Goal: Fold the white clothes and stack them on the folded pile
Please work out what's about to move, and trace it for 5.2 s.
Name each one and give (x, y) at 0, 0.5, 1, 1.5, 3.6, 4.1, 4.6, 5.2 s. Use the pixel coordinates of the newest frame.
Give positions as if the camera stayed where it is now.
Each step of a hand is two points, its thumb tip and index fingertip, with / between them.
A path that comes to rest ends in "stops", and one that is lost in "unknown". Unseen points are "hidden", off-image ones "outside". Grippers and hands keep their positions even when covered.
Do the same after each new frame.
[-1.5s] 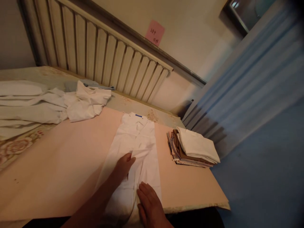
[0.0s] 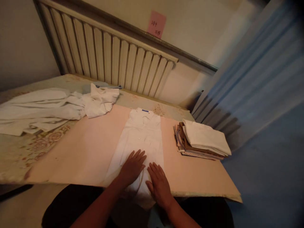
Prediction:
white collared shirt with blue label: (140, 151) (141, 154) (138, 155) (140, 170) (145, 167) (143, 146) stops
left hand: (143, 164)/(146, 157) (111, 192)/(108, 186) unknown
right hand: (148, 181)/(147, 168) (162, 207)/(159, 207) (155, 205)/(151, 201) (164, 224)/(151, 215) (187, 201)/(173, 192) (168, 151)/(164, 153) (163, 175)/(160, 165) (170, 179)/(166, 179)

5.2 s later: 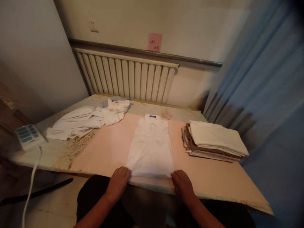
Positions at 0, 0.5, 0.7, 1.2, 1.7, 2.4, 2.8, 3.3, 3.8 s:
left hand: (128, 176)/(130, 175) (126, 179)/(129, 182) (133, 176)/(138, 170) (150, 156)/(152, 147) (144, 153)/(144, 145) (141, 156)/(141, 148) (140, 157)/(140, 148) (144, 152)/(145, 145) (146, 152)/(148, 144)
right hand: (174, 177)/(171, 177) (178, 182)/(174, 185) (179, 180)/(171, 175) (158, 157)/(155, 149) stops

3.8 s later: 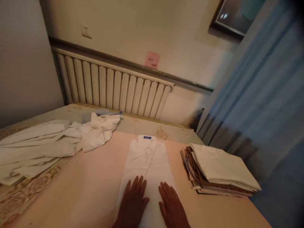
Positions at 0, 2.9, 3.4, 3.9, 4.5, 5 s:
white collared shirt with blue label: (147, 181) (149, 174) (148, 174) (149, 175) (148, 180) (148, 180)
right hand: (163, 201)/(160, 187) (141, 138)/(139, 138) (141, 137)/(138, 138) (142, 137)/(139, 136) (152, 190)/(146, 180) (156, 193)/(151, 181)

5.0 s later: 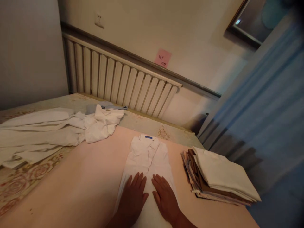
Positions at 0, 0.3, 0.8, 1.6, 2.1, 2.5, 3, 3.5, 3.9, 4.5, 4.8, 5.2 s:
left hand: (144, 191)/(147, 178) (144, 192)/(146, 178) (143, 191)/(147, 179) (143, 192)/(147, 179) (144, 192)/(146, 178) (143, 193)/(146, 179) (139, 198)/(140, 181) (132, 211)/(134, 192) (127, 223)/(130, 201) (158, 222)/(158, 203) (158, 226)/(160, 206) (155, 227)/(158, 207)
right hand: (156, 192)/(151, 180) (156, 192)/(152, 180) (156, 192)/(152, 180) (156, 192)/(151, 180) (156, 192)/(152, 180) (156, 192)/(152, 180) (156, 195)/(153, 182) (167, 214)/(165, 197) outside/(175, 221) (170, 225)/(163, 210) outside/(161, 216) outside/(157, 211)

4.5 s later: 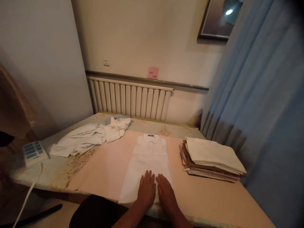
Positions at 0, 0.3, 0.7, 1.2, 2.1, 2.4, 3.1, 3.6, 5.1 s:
left hand: (153, 184)/(154, 175) (153, 186)/(155, 175) (151, 186)/(154, 176) (150, 186)/(153, 176) (148, 187)/(151, 176) (148, 187)/(151, 177) (145, 189)/(147, 177) (147, 178)/(148, 169) (134, 186)/(136, 174)
right hand: (161, 186)/(157, 177) (160, 192)/(155, 181) (155, 187)/(152, 177) (157, 189)/(154, 179) (154, 190)/(153, 180) (154, 189)/(153, 180) (156, 193)/(156, 182) (156, 183)/(154, 175) (167, 191)/(165, 180)

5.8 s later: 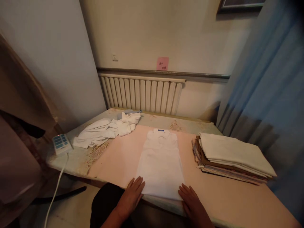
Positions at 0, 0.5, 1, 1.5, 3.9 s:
white collared shirt with blue label: (160, 163) (160, 163) (160, 163) (160, 163) (164, 158)
left hand: (141, 191)/(146, 183) (141, 191)/(145, 183) (137, 186)/(145, 180) (137, 186)/(143, 173) (149, 147)/(149, 151)
right hand: (185, 201)/(178, 192) (188, 199)/(178, 191) (188, 196)/(180, 186) (185, 184)/(179, 177) (180, 151)/(181, 155)

